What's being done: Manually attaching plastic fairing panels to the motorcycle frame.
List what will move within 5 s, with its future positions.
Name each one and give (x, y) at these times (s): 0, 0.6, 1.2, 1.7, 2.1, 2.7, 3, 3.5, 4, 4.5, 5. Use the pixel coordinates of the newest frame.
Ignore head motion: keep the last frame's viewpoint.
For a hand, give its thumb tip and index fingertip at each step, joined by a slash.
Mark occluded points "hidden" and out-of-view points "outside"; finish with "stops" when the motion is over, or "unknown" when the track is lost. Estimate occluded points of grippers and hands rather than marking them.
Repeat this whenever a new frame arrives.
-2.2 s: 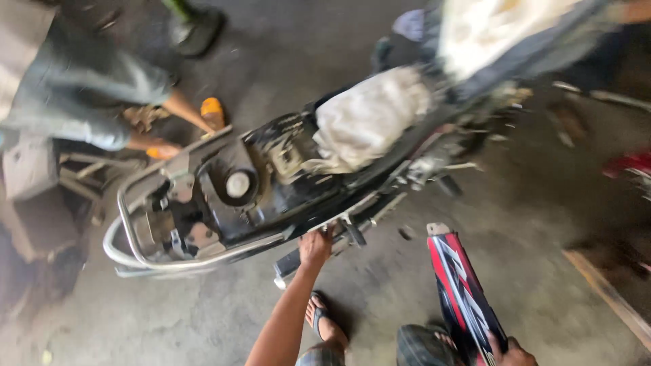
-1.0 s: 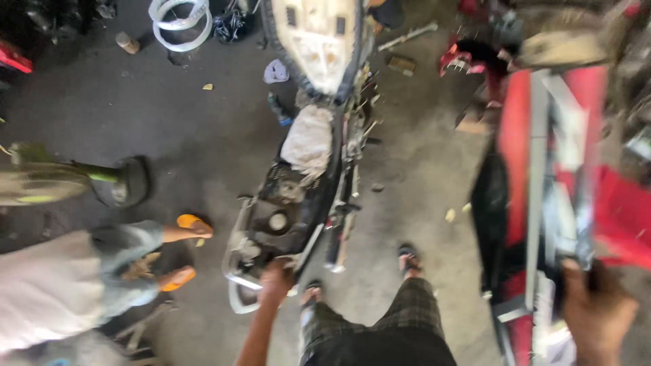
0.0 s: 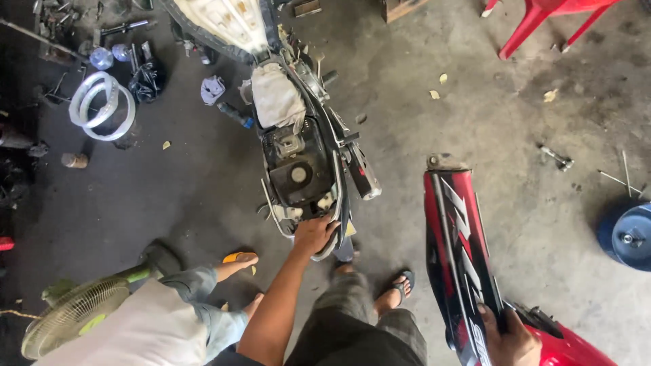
red and black side fairing panel: (470, 300) (298, 262) (229, 207) (221, 179) (262, 183) (263, 178) (257, 177) (256, 173) (256, 170) (255, 171) (260, 174)
left hand: (339, 225)/(331, 218) (252, 224)/(263, 207) (215, 159)/(216, 157) (214, 113)/(230, 119) (238, 98)/(249, 102) (246, 82)/(258, 87) (248, 78)/(264, 86) (249, 81)/(268, 87) (249, 94)/(271, 102) (248, 94)/(272, 101) (254, 97)/(274, 105)
right hand: (481, 307)/(497, 317) (303, 281)/(317, 283) (217, 205)/(233, 209) (193, 170)/(204, 167) (230, 227)/(243, 221) (278, 224)/(292, 219) (266, 225)/(280, 220) (269, 227)/(286, 225) (271, 238)/(290, 237) (275, 245)/(290, 243) (275, 231)/(284, 225)

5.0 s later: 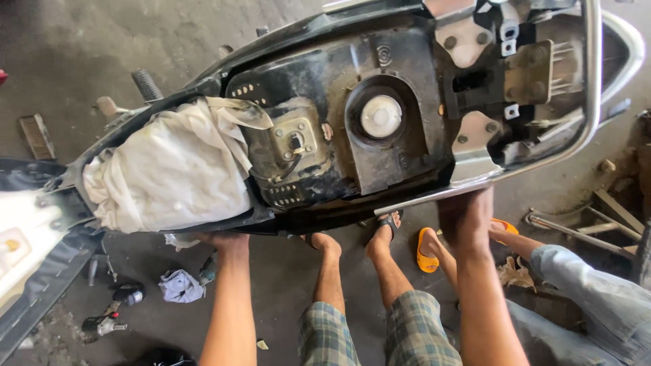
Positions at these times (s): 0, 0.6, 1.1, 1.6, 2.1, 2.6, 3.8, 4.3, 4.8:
red and black side fairing panel: (356, 211) (358, 211) (359, 208) (364, 203) (413, 191) (387, 196) (394, 173) (389, 228) (394, 185)
left hand: (187, 221)/(204, 181) (248, 249)/(227, 245) (347, 220)/(332, 205) (339, 217)/(326, 206) (429, 217)/(418, 189) (549, 151)/(551, 88) (515, 146)/(515, 84) (378, 215)/(372, 213) (229, 219)/(237, 193)
right hand: (494, 179)/(466, 163) (413, 205)/(407, 186) (455, 191)/(422, 176) (507, 172)/(493, 152) (503, 167)/(490, 154) (497, 173)/(482, 158) (495, 182)/(476, 168) (501, 205)/(459, 200) (547, 248)/(508, 239)

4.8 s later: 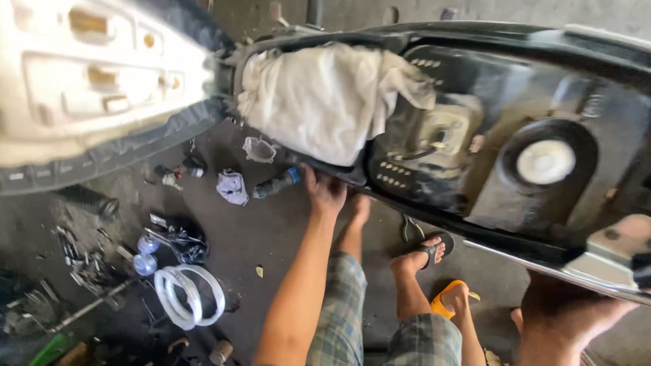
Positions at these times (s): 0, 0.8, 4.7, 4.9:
red and black side fairing panel: (468, 232) (438, 225) (360, 151) (426, 153)
left hand: (304, 165)/(322, 147) (299, 139)/(309, 132) (276, 126)/(276, 106) (281, 127)/(270, 113)
right hand: outside/(547, 356) (417, 209)/(446, 197) unknown

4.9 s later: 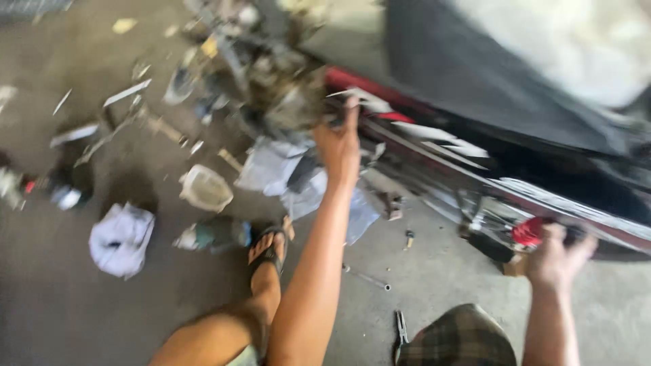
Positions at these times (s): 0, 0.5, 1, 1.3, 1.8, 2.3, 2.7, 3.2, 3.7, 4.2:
red and black side fairing panel: (570, 198) (648, 219) outside (648, 218) outside outside outside (638, 216) outside outside
left hand: (360, 106)/(327, 96) (517, 181)/(507, 122) (522, 173)/(509, 123) (518, 169)/(498, 123) (572, 182)/(549, 138) (575, 190)/(559, 151) (538, 185)/(516, 149) (490, 179)/(456, 147) outside outside
right hand: (554, 231)/(574, 223) (529, 218)/(549, 215) (519, 214)/(535, 212) (523, 213)/(539, 209) (524, 209)/(544, 204) (526, 207)/(536, 204) (531, 213)/(542, 207) (528, 211)/(529, 210) (606, 206)/(589, 177) (524, 215)/(525, 210)

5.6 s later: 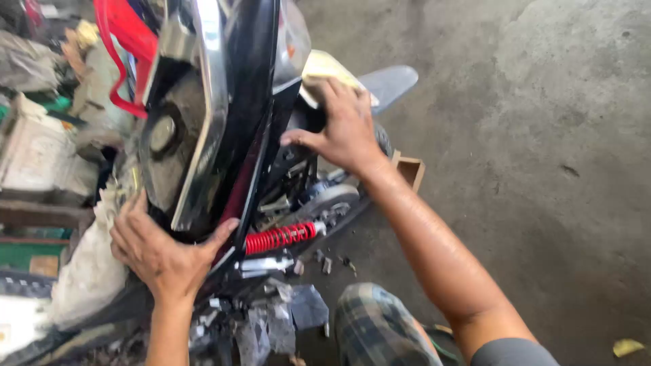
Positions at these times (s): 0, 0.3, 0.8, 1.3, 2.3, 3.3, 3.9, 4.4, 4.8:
red and black side fairing panel: (232, 208) (232, 204) (184, 224) (151, 255) (123, 203) (164, 186) (163, 176) (187, 177) (166, 169)
left hand: (235, 219)/(144, 192) (232, 214)/(138, 188) (223, 221)/(126, 196) (219, 229)/(133, 193) (194, 219)/(139, 172) (197, 207)/(156, 183) (173, 65)/(177, 64) (224, 40)/(226, 43) (223, 51)/(228, 46)
right hand: (283, 147)/(308, 81) (280, 128)/(314, 56) (252, 96)/outside (261, 50)/outside (293, 10)/outside (261, 15)/outside (290, 49)/(280, 20) (303, 71)/(295, 35) (291, 32)/(269, 4)

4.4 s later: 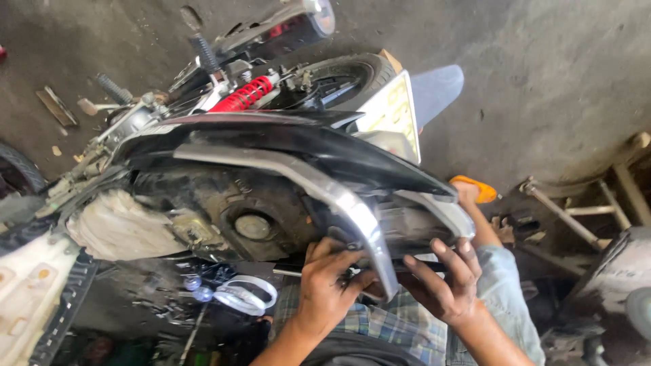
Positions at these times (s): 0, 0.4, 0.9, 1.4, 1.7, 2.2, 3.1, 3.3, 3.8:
red and black side fairing panel: (290, 269) (274, 268) (289, 271) (272, 276) (266, 285) (253, 320) stops
left hand: (372, 277)/(364, 256) (366, 274)/(368, 265) (371, 267)/(352, 243) (361, 281)/(347, 258) (360, 284)/(344, 263) (336, 246)/(312, 223) (353, 233)/(329, 204) (350, 256)/(321, 223) (331, 256)/(293, 231)
right hand: (404, 271)/(413, 263) (412, 260)/(412, 252) (407, 266)/(442, 236) (392, 269)/(426, 230) (392, 276)/(429, 236) (389, 252)/(381, 198) (387, 245)/(344, 209) (381, 251)/(341, 216) (390, 278)/(352, 233)

